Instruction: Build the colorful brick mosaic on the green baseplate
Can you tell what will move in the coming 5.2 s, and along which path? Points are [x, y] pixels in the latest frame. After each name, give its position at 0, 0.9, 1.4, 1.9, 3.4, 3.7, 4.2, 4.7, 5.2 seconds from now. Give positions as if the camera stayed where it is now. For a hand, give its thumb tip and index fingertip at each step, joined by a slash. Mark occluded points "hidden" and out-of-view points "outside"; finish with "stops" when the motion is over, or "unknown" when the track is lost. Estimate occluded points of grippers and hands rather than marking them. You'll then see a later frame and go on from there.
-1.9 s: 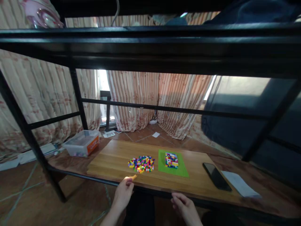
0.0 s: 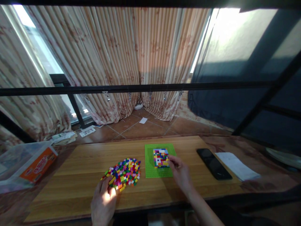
small white brick: hidden hidden hidden [139, 178] [139, 180] [138, 180] [147, 178] [161, 157] hidden
right hand: [169, 160]/[166, 158] [164, 157]/[161, 158] [163, 156]/[162, 158] [163, 158]/[163, 158] [140, 185]/[135, 188] [140, 184]/[135, 184] [148, 178]/[145, 179] [163, 160]/[158, 157] [164, 159]/[154, 149]

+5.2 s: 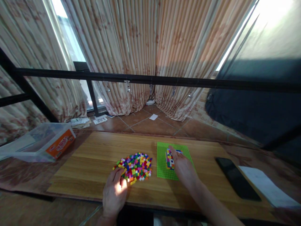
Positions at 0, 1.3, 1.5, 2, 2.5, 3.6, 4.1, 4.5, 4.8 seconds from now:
small white brick: [150, 173] [150, 173] [150, 173] [146, 176] [162, 174] [172, 155] hidden hidden hidden
right hand: [179, 161]/[168, 148] [176, 168]/[176, 157] [161, 177]/[157, 173] [148, 179]/[145, 180] [163, 176]/[159, 175] [173, 158]/[167, 156] [176, 167]/[168, 157] [175, 170]/[169, 160] [153, 181]/[149, 175]

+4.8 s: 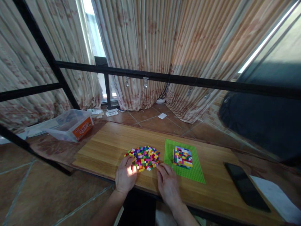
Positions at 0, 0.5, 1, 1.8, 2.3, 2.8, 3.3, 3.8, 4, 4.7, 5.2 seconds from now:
small green brick: hidden [151, 169] [161, 173] [159, 171] [159, 169] [159, 163] [181, 158] [178, 154] stops
right hand: [160, 172]/[156, 166] [152, 171]/[151, 168] [163, 175]/[160, 171] [165, 177]/[158, 172] [164, 176]/[158, 171] [160, 165]/[158, 162] [183, 160]/[180, 157] [180, 154]/[177, 153] [179, 154]/[177, 153] stops

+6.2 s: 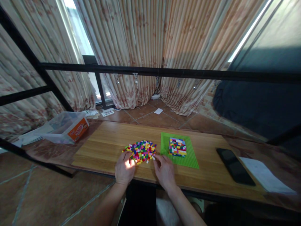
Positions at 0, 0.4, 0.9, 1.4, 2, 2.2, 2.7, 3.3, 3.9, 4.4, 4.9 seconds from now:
small white brick: [154, 159] [153, 157] [154, 156] [170, 144] [171, 144] [171, 144] [173, 144] hidden hidden hidden hidden
right hand: [156, 160]/[154, 157] [155, 159]/[152, 158] [157, 157]/[153, 156] [172, 147]/[169, 146] [173, 145]/[171, 145] [173, 145]/[171, 146] [175, 145]/[174, 144] [172, 142]/[176, 139] [150, 161]/[147, 160] [154, 164]/[151, 163] [156, 162]/[153, 164]

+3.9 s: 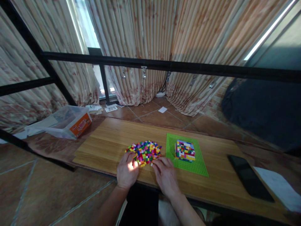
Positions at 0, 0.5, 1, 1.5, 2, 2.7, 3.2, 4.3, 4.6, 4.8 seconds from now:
small white brick: [151, 164] [156, 165] hidden hidden hidden [161, 165] stops
small magenta brick: hidden hidden hidden hidden [160, 158] [164, 156] [164, 156] [196, 158] [197, 154] [194, 153]
right hand: [155, 165]/[151, 163] [159, 167]/[155, 166] [161, 166]/[157, 167] [161, 166]/[155, 164] [163, 161]/[159, 160] [166, 160]/[162, 157] [165, 159]/[162, 155] [195, 160]/[193, 157] [196, 156]/[195, 154] [194, 154]/[193, 154]

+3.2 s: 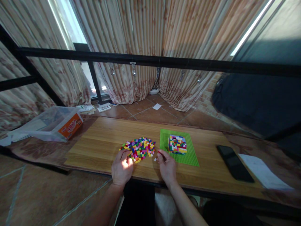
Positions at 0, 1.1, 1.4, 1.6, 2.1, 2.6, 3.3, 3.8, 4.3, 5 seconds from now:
small white brick: [155, 159] [155, 159] [155, 159] [155, 159] [155, 159] [155, 159] [155, 159] [157, 160] [184, 153] [185, 146]
small magenta brick: [157, 151] [187, 150] [188, 146] [186, 146] [185, 146] [185, 146] [183, 145] [183, 145] [183, 145] hidden
right hand: [159, 154]/[156, 151] [186, 152]/[185, 150] [188, 148]/[187, 147] [186, 147]/[186, 146] [185, 146]/[185, 147] [185, 146]/[184, 147] [157, 161]/[158, 159] [158, 161]/[157, 163] [184, 154]/[182, 153] [185, 146]/[185, 145]

